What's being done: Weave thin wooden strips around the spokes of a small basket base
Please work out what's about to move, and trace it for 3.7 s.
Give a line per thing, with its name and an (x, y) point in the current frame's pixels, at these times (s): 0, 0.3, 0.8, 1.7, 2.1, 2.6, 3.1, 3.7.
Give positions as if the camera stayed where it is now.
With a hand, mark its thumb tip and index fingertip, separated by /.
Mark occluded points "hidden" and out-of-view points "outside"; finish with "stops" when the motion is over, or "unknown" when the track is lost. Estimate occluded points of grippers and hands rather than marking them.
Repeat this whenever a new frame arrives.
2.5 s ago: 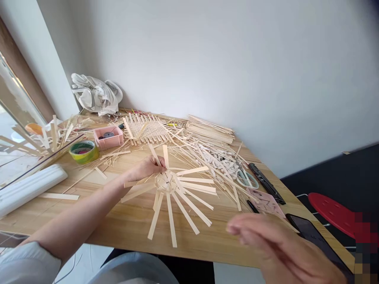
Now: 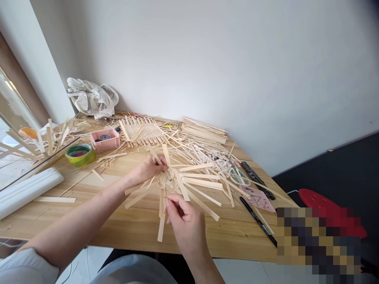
right hand: (168, 201)/(164, 205) (171, 182)/(170, 187) (169, 174)/(170, 177) stops

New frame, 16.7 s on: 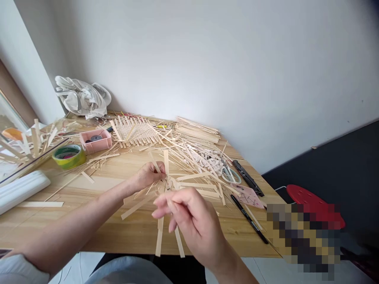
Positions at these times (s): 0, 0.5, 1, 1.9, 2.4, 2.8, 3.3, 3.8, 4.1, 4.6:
round basket base with wooden spokes: (168, 186) (167, 182) (164, 177) (167, 185) stops
left hand: (167, 177)/(164, 176) (167, 175)/(164, 174) (163, 168)/(159, 168) (170, 178)/(166, 176) (169, 177)/(164, 177) (168, 178)/(166, 178) stops
right hand: (174, 205)/(169, 209) (174, 239)/(165, 243) (171, 218)/(166, 221) (168, 181)/(169, 183) (167, 180)/(168, 182) (168, 181)/(169, 182) (169, 181)/(171, 183) (169, 182)/(171, 183) (166, 183)/(168, 184) (167, 185)/(168, 186)

